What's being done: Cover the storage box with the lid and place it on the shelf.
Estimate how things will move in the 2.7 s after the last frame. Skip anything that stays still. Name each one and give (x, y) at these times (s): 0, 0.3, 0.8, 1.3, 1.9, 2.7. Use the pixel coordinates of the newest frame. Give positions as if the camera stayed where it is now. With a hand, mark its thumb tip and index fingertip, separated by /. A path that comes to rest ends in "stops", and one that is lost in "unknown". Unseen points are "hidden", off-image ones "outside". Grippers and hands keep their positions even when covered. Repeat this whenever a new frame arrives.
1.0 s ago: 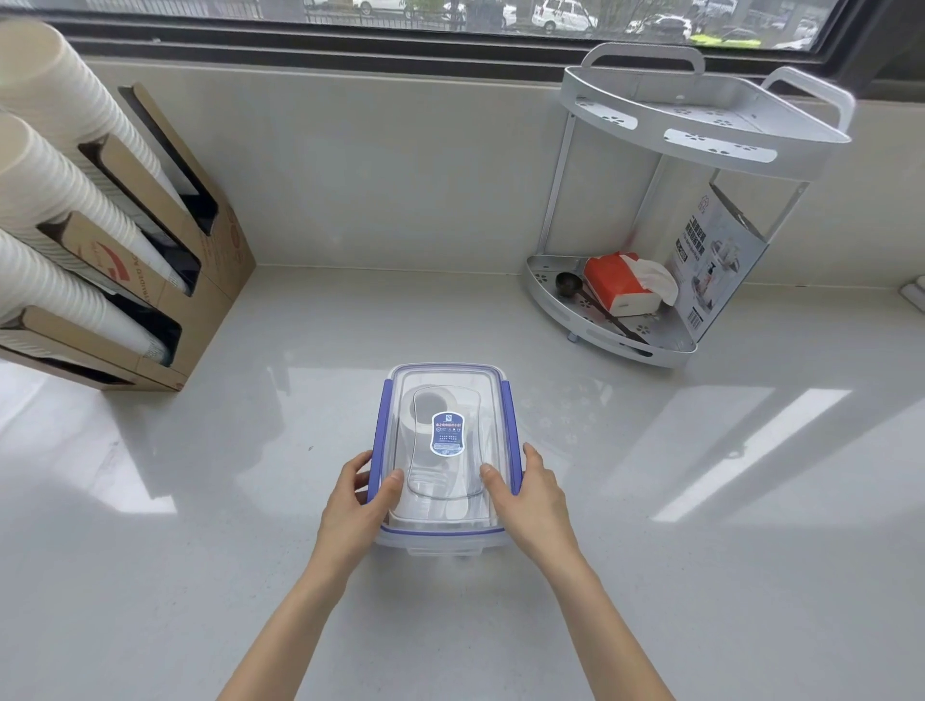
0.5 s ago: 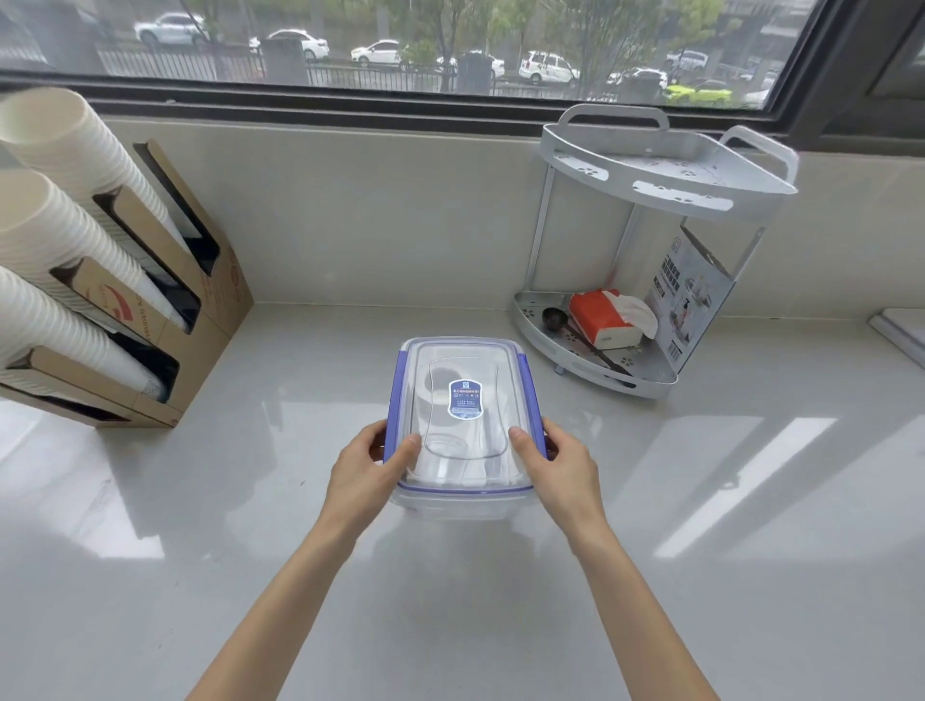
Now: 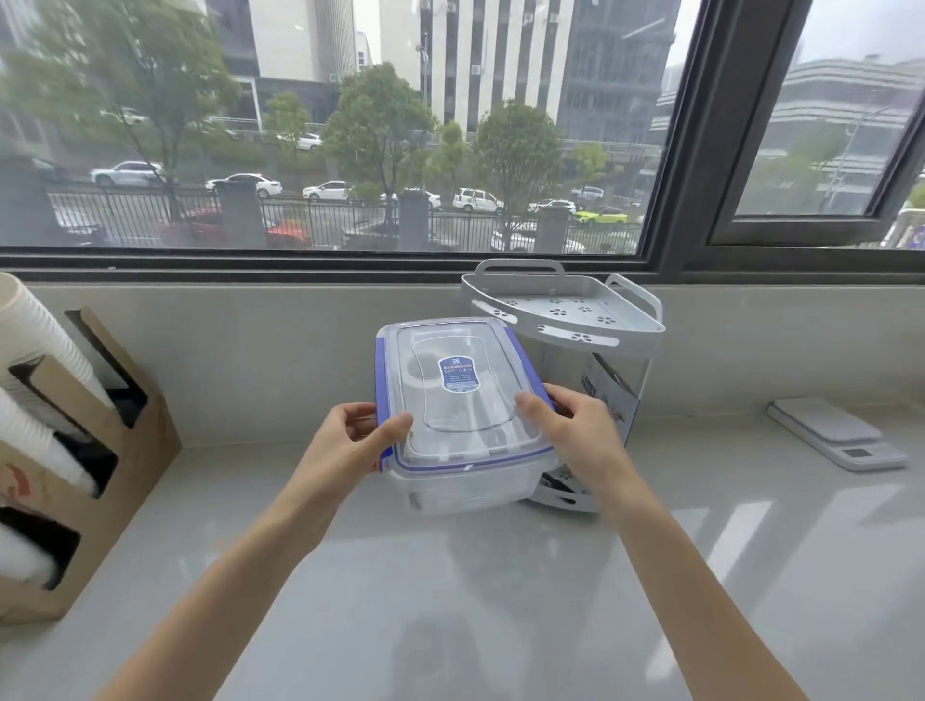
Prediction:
clear plastic storage box with blue-clipped lid: (461, 409) (512, 316) (562, 235) (560, 258) (566, 264) (564, 274)
left hand: (408, 410)/(389, 403) (451, 301)/(437, 301) (526, 222)/(518, 230) (543, 253)/(539, 260) (559, 267)/(556, 267) (548, 287)/(551, 289)
right hand: (517, 391)/(509, 394) (570, 287)/(562, 299) (609, 209)/(607, 212) (607, 229)/(607, 231) (610, 240)/(612, 238) (614, 242)/(612, 244)

